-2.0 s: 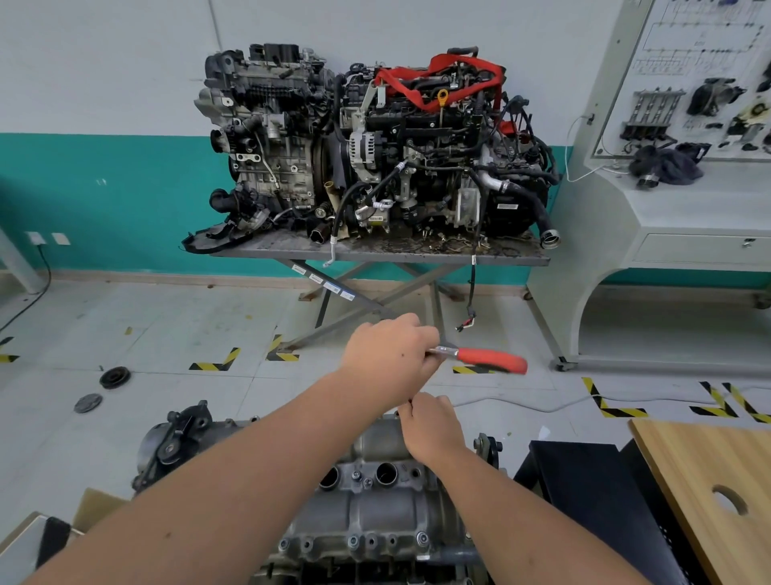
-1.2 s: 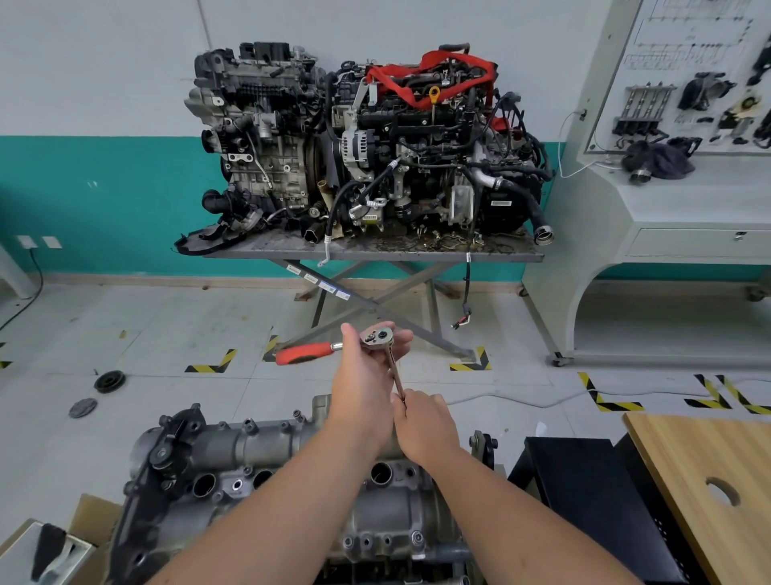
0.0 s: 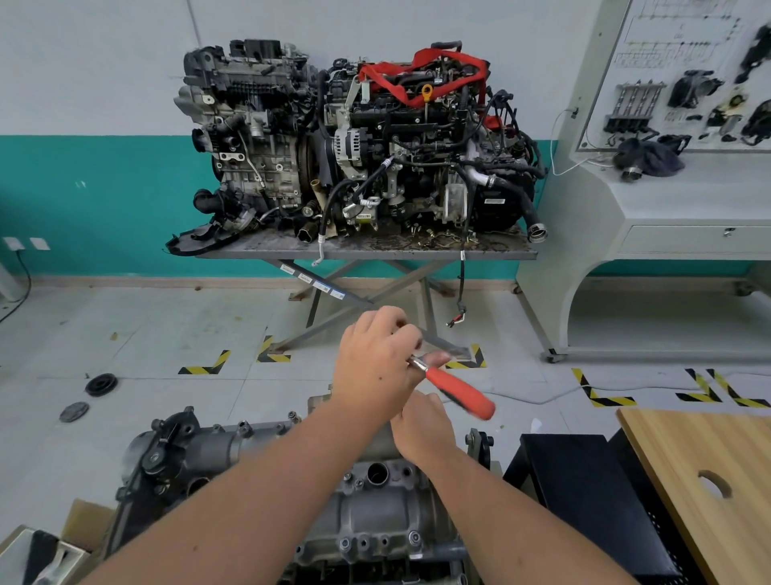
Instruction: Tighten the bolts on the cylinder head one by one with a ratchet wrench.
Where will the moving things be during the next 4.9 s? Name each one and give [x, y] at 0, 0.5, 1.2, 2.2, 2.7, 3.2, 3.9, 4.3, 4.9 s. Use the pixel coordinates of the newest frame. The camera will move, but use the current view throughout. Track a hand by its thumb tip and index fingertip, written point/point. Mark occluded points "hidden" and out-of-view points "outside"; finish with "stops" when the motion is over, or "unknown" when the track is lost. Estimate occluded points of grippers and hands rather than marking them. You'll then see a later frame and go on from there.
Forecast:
red-handled ratchet wrench with extension bar: [428, 370] [344, 324] [432, 371] [384, 316] [389, 317] [375, 246] [330, 303] [335, 307] [359, 303]
left hand: [443, 352]/[409, 350] [360, 308]/[395, 325] [434, 353]/[402, 362] [399, 303]/[401, 336] [397, 295]/[406, 332] [380, 227]/[385, 259] [330, 285]/[342, 312] [338, 298]/[344, 317] [352, 305]/[342, 331]
right hand: [398, 398]/[393, 411] [391, 392]/[396, 410] [392, 395]/[395, 413] [394, 395]/[401, 401] [395, 394]/[403, 399] [371, 344]/[387, 359] [339, 389]/[354, 408] [337, 396]/[357, 412] [339, 397]/[353, 415]

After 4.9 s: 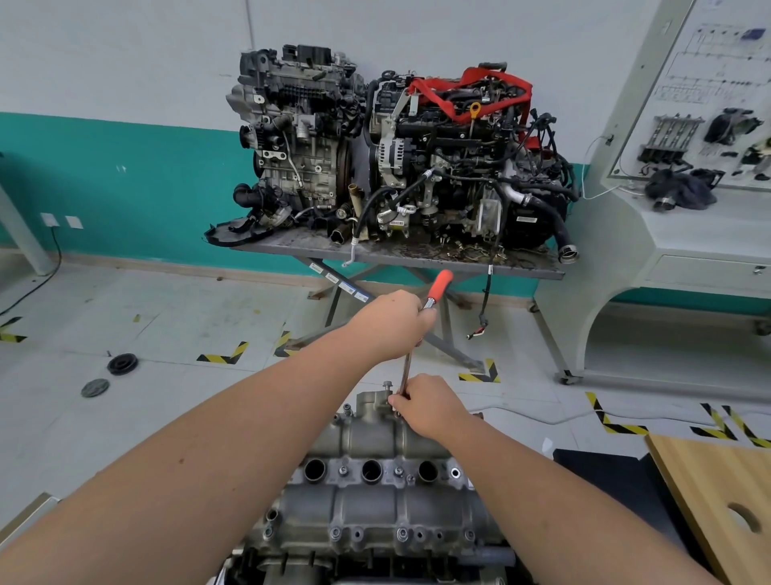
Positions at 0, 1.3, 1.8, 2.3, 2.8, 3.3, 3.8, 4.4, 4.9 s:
red-handled ratchet wrench with extension bar: [426, 306] [431, 310] [433, 311] [448, 339] [363, 326] [442, 311] [444, 332] [367, 332] [429, 319]
left hand: [427, 307]/[415, 331] [430, 317]/[403, 316] [430, 313]/[414, 312] [436, 332]/[416, 333] [386, 295]/[422, 317] [401, 365]/[411, 364] [401, 393]/[390, 406] [397, 400]/[397, 407] [396, 397]/[399, 386]
right hand: [393, 394]/[409, 413] [391, 388]/[401, 399] [391, 389]/[404, 403] [392, 388]/[406, 401] [427, 330]/[418, 326] [412, 301]/[414, 303] [413, 310]/[408, 297] [377, 319]/[381, 311] [403, 318]/[408, 313]

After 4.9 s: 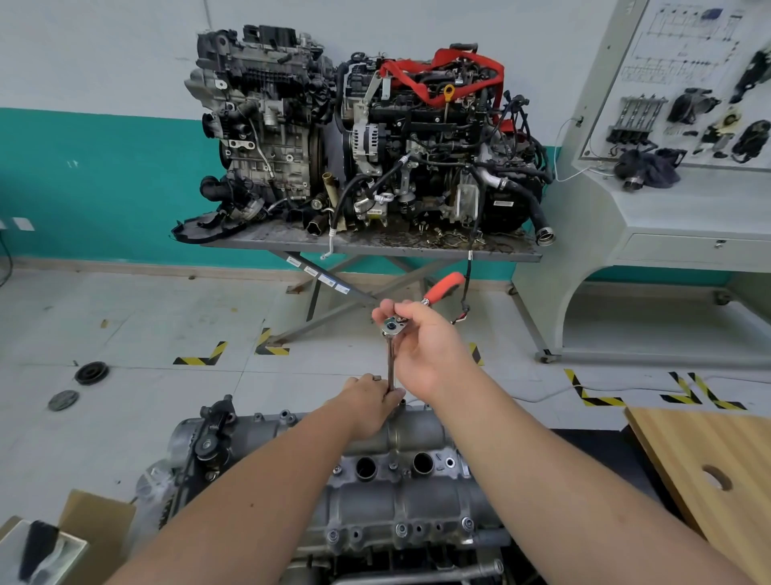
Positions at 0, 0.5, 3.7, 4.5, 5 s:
red-handled ratchet wrench with extension bar: [416, 310] [412, 325] [368, 335] [418, 311] [408, 343]
left hand: [386, 391]/[388, 379] [381, 393]/[379, 393] [383, 386]/[385, 377] [394, 388]/[377, 383] [377, 387]/[382, 390]
right hand: [391, 310]/[395, 306] [383, 321]/[378, 312] [376, 331]/[369, 302] unknown

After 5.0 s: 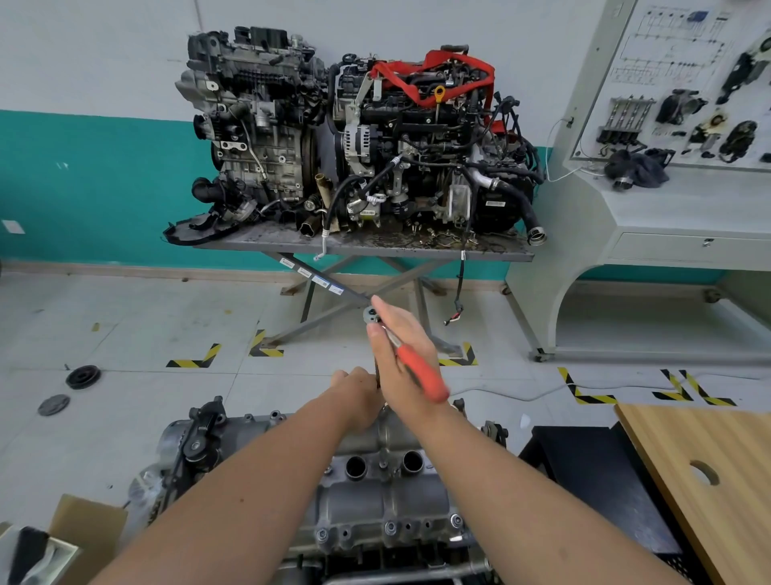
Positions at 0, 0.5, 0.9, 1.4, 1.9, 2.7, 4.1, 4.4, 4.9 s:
red-handled ratchet wrench with extension bar: [396, 343] [342, 327] [382, 308] [401, 344] [347, 341] [419, 335] [423, 335] [357, 357] [348, 312]
left hand: [367, 386]/[372, 389] [391, 385]/[376, 386] [393, 387]/[377, 401] [373, 387]/[371, 392] [379, 389]/[377, 374] [382, 373]/[365, 388] [386, 382]/[374, 394] [372, 382]/[382, 390] [390, 381]/[373, 403]
right hand: [366, 323]/[358, 298] [354, 319]/[363, 309] [374, 311]/[368, 315] [369, 317]/[359, 297] [355, 338]/[360, 308] [388, 307]/[376, 300] [394, 314]/[385, 299] [375, 343]/[358, 323] [360, 309]/[365, 323]

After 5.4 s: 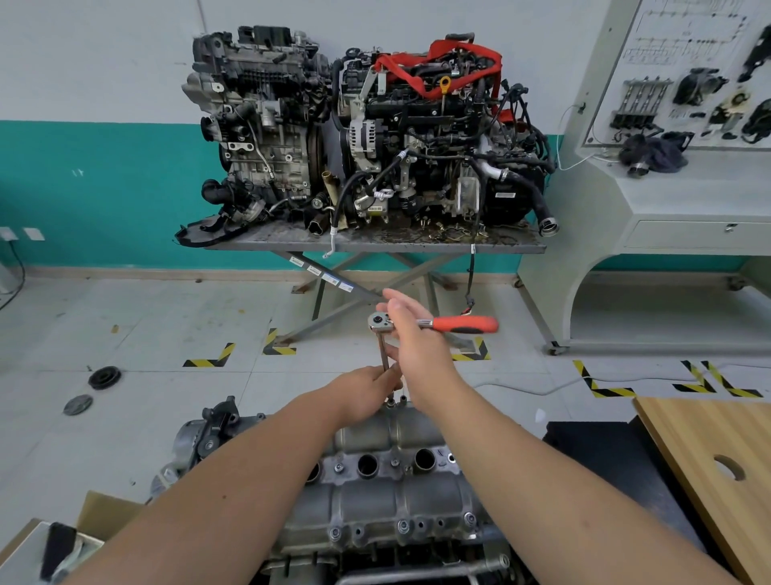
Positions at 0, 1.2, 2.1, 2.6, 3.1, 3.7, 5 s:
red-handled ratchet wrench with extension bar: [423, 323] [356, 308] [414, 333] [355, 347] [355, 310] [403, 303] [372, 301]
left hand: [406, 365]/[399, 389] [411, 379]/[402, 399] [390, 367]/[391, 389] [381, 381]/[377, 373] [404, 367]/[398, 396] [396, 375]/[388, 401] [406, 370]/[403, 385]
right hand: [389, 305]/[380, 297] [366, 306]/[377, 326] [376, 313]/[368, 297] [357, 346]/[373, 317] [364, 308]/[378, 331] [382, 308]/[383, 306] [371, 308]/[369, 322]

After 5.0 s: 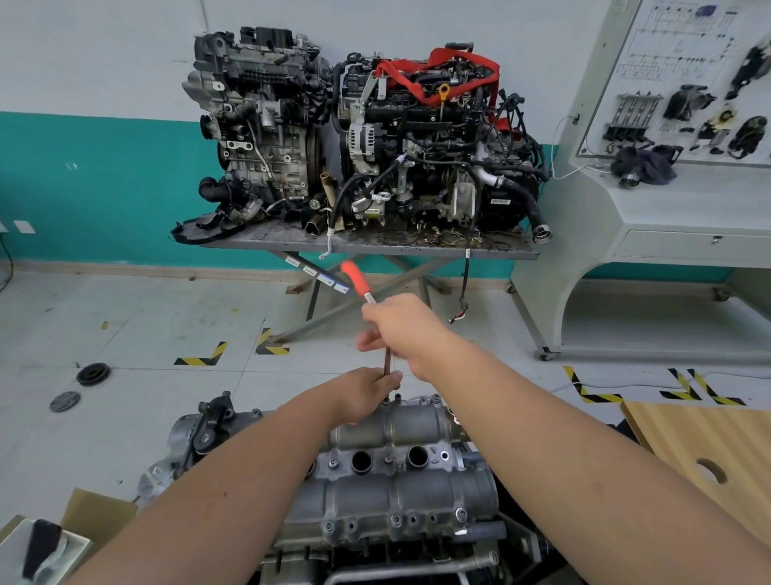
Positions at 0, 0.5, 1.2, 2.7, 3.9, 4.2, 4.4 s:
red-handled ratchet wrench with extension bar: [370, 300] [421, 327] [340, 336] [355, 333] [388, 352] [352, 333] [344, 332]
left hand: [401, 369]/[397, 384] [392, 372]/[386, 393] [363, 371]/[370, 366] [381, 384]/[376, 371] [380, 375]/[376, 382] [364, 381]/[368, 390] [366, 376]/[370, 388]
right hand: [369, 307]/[367, 320] [380, 306]/[378, 301] [341, 334]/[344, 294] [366, 329]/[370, 317] [381, 329]/[363, 307] [358, 329]/[360, 296] [348, 328]/[344, 291]

